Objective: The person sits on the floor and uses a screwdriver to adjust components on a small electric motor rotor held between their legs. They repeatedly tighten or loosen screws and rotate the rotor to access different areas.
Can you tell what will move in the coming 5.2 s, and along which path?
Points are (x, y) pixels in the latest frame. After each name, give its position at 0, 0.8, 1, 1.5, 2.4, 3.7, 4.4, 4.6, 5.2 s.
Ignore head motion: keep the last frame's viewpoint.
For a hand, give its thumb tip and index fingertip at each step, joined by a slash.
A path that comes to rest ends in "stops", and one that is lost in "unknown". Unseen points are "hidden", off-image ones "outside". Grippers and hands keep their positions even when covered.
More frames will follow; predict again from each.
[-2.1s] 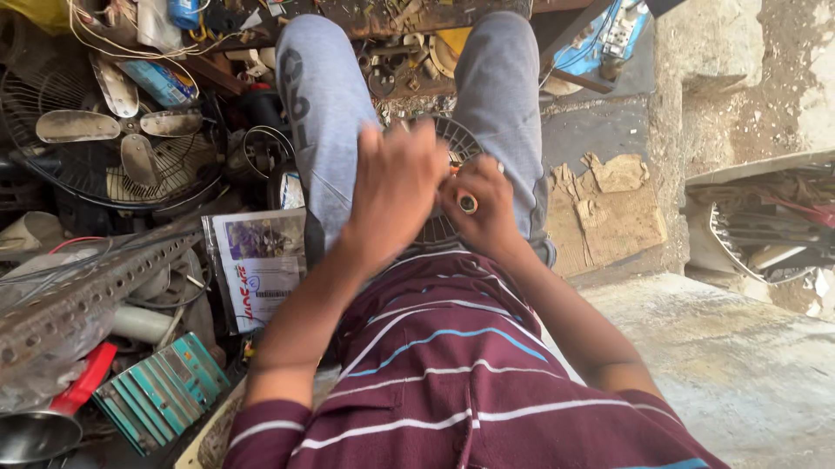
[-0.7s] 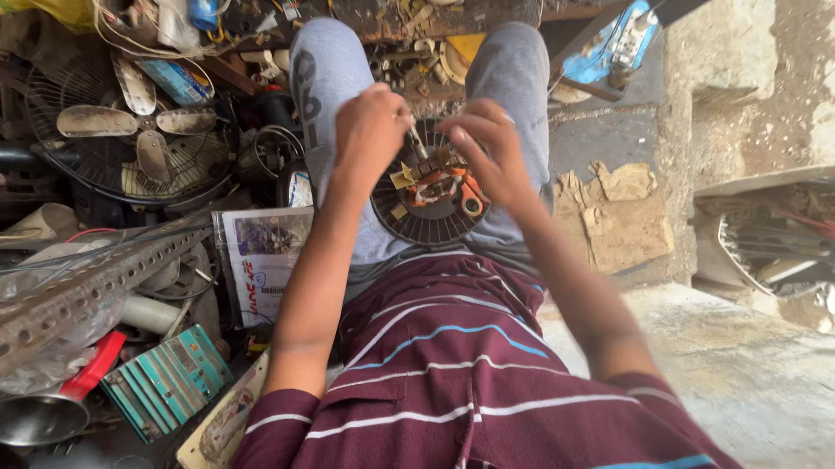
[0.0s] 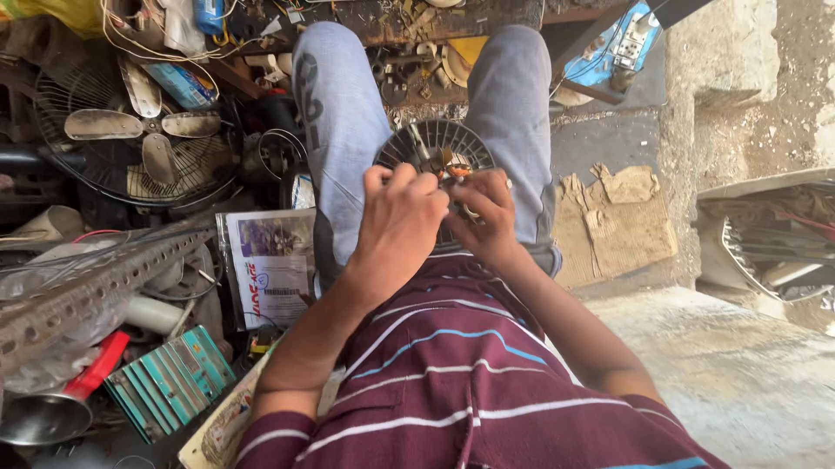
motor stator with metal shaft: (438, 167) (438, 173) (436, 170) (438, 172) (430, 169) (458, 202) (455, 198) (441, 181) (444, 181)
thin copper wire: hidden (441, 145) (426, 133) (429, 183) (345, 167) (375, 194) (389, 199) (369, 194) (408, 213)
left hand: (441, 210)/(436, 214) (458, 151)/(448, 140) (443, 134)/(433, 129) (442, 123)/(417, 114) (417, 224)/(407, 223) (455, 241)/(439, 246) (454, 241)/(439, 244) (446, 225)/(423, 241) (418, 159)/(408, 156)
right hand: (442, 209)/(451, 183) (440, 194)/(445, 194) (441, 198)/(446, 199) (444, 203)/(447, 203) (462, 122)/(439, 158) (466, 178)/(459, 166) (458, 220)/(446, 208) (457, 226)/(455, 204) (471, 138)/(448, 160)

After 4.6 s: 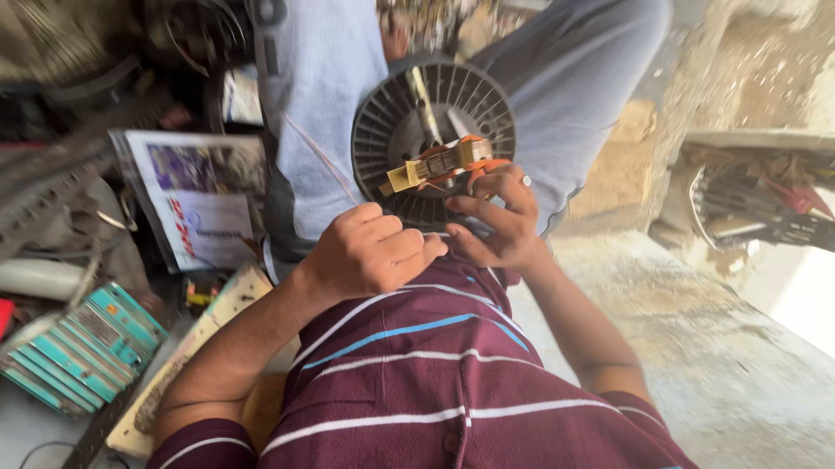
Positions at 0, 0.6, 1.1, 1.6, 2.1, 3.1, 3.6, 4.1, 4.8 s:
motor stator with metal shaft: (441, 164) (446, 175) (451, 168) (451, 179) (450, 175) (448, 173) (453, 170) (447, 182) (450, 173)
thin copper wire: (339, 180) (391, 216) (427, 242) (434, 254) (439, 265) (378, 204) (430, 172) (487, 136) hidden
left hand: (438, 241)/(406, 256) (415, 144)/(401, 134) (436, 248)/(434, 241) (439, 98)/(418, 93) (447, 270)/(443, 245) (444, 262)/(441, 252) (452, 100)/(445, 97) (484, 130)/(468, 119) (461, 112)/(451, 104)
right hand: (450, 228)/(453, 203) (498, 132)/(456, 142) (442, 229)/(442, 218) (503, 180)/(500, 149) (455, 229)/(446, 214) (465, 213)/(449, 203) (482, 179)/(488, 182) (490, 152)/(497, 130) (466, 201)/(467, 202)

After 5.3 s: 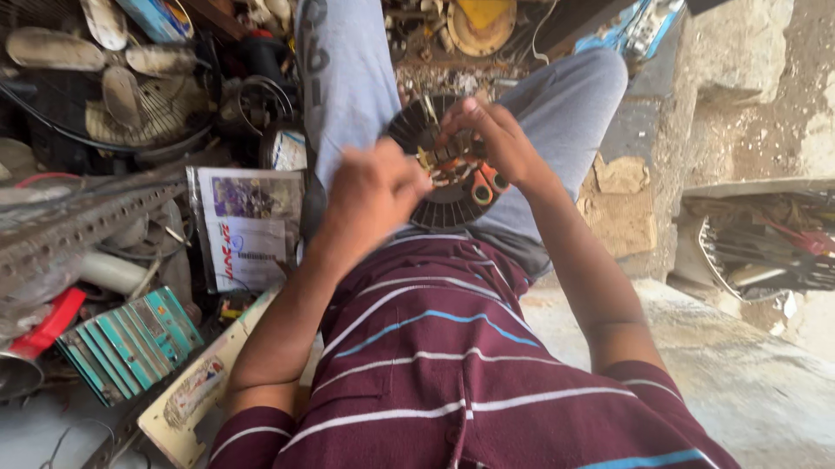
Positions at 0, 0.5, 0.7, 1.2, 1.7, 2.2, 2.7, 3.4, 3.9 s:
motor stator with metal shaft: (444, 159) (467, 150) (446, 150) (438, 148) (447, 147) (447, 148) (442, 150) stops
thin copper wire: hidden hidden hidden (381, 164) (382, 164) (384, 163) (385, 163) (425, 145) (459, 130)
left hand: (424, 180)/(414, 178) (454, 158)/(448, 160) (452, 85)/(435, 86) (438, 207)/(438, 201) (455, 202)/(445, 212) (445, 84)/(434, 84) (440, 218)/(434, 204) (440, 81)/(428, 79) (465, 124)/(450, 118)
right hand: (468, 103)/(446, 124) (462, 182)/(471, 174) (474, 156)/(481, 150) (475, 133)/(474, 122) (446, 201)/(451, 187) (468, 157)/(475, 166) (479, 121)/(467, 124) (471, 134)/(472, 111) (450, 126)/(469, 111)

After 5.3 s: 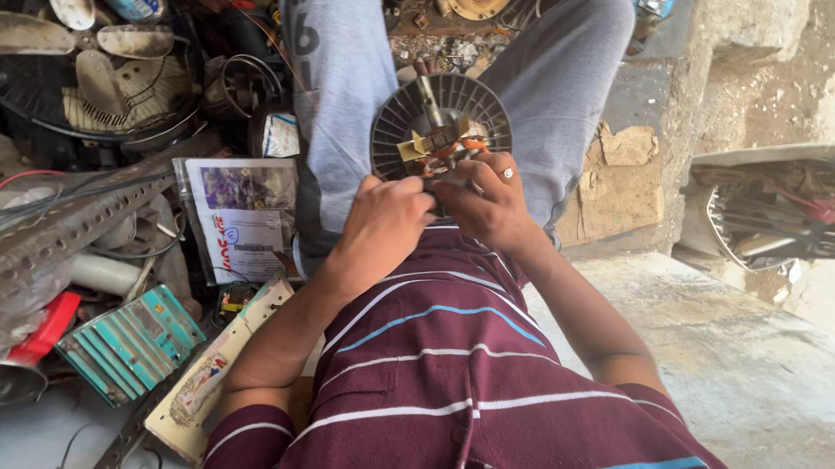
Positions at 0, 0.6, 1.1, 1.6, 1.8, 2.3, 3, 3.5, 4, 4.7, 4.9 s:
motor stator with metal shaft: (440, 141) (471, 135) (440, 149) (440, 141) (474, 142) (441, 149) (445, 141) (436, 139) (443, 141) (441, 137) (455, 138)
thin copper wire: (355, 156) hidden hidden (378, 160) hidden hidden hidden (380, 166) (381, 162) stops
left hand: (436, 216)/(428, 215) (464, 147)/(456, 151) (436, 91)/(410, 85) (429, 213)/(426, 215) (450, 137)/(445, 141) (409, 163)/(398, 160) (436, 57)/(424, 56) (437, 222)/(442, 216) (461, 71)/(447, 76) (438, 210)/(433, 212) (459, 90)/(449, 100)
right hand: (450, 198)/(438, 185) (458, 166)/(467, 161) (467, 91)/(451, 120) (447, 200)/(442, 186) (461, 170)/(470, 162) (464, 82)/(444, 118) (483, 137)/(486, 139) (474, 140)/(473, 122) (461, 159)/(467, 151) (443, 205)/(443, 191) (454, 167)/(463, 161)

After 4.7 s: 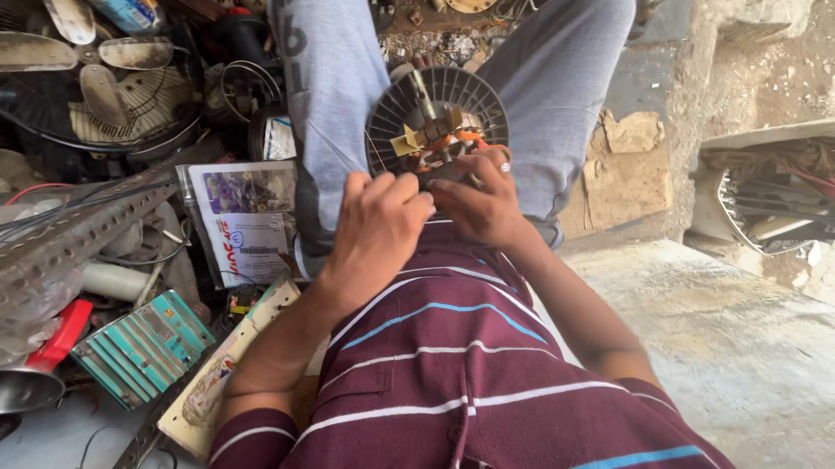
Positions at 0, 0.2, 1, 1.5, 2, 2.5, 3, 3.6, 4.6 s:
thin copper wire: (376, 154) (378, 155) (383, 160) (383, 162) (383, 164) (417, 134) (456, 98) hidden hidden
left hand: (434, 206)/(429, 208) (449, 84)/(440, 95) (438, 216)/(436, 223) (427, 65)/(416, 71) (444, 218)/(439, 216) (457, 74)/(449, 71) (467, 87)/(451, 80) (421, 97)/(412, 93) (440, 199)/(438, 195)
right hand: (440, 201)/(439, 186) (450, 163)/(458, 155) (455, 195)/(442, 179) (471, 121)/(474, 109) (442, 166)/(449, 160) (460, 146)/(470, 143) (449, 127)/(459, 96) (449, 147)/(475, 122) (440, 142)/(447, 111)

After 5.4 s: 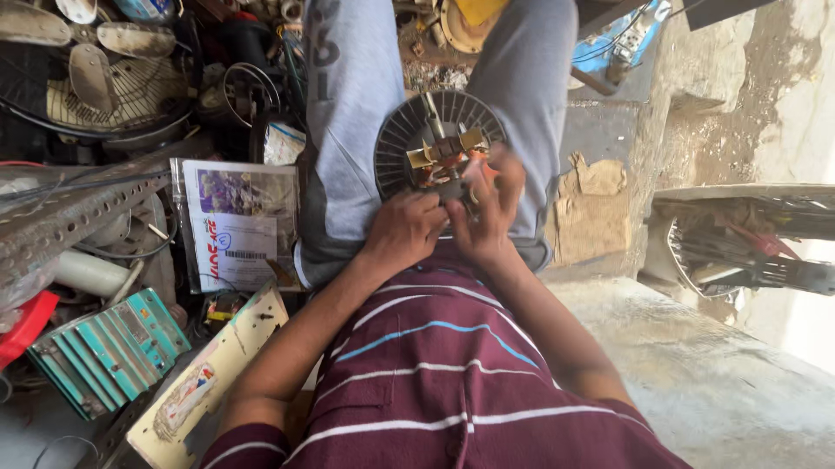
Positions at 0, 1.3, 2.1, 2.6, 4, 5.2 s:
motor stator with metal shaft: (446, 150) (447, 157) (450, 156) (450, 161) (448, 168) (458, 160)
left hand: (445, 227)/(438, 226) (445, 223)/(440, 220) (439, 219)/(436, 218) (467, 58)/(456, 66) (409, 141)/(387, 151) (473, 117)/(459, 118)
right hand: (451, 198)/(471, 168) (453, 212)/(453, 196) (480, 151)/(469, 143) (466, 177)/(474, 174) (492, 98)/(454, 142) (460, 186)/(465, 179)

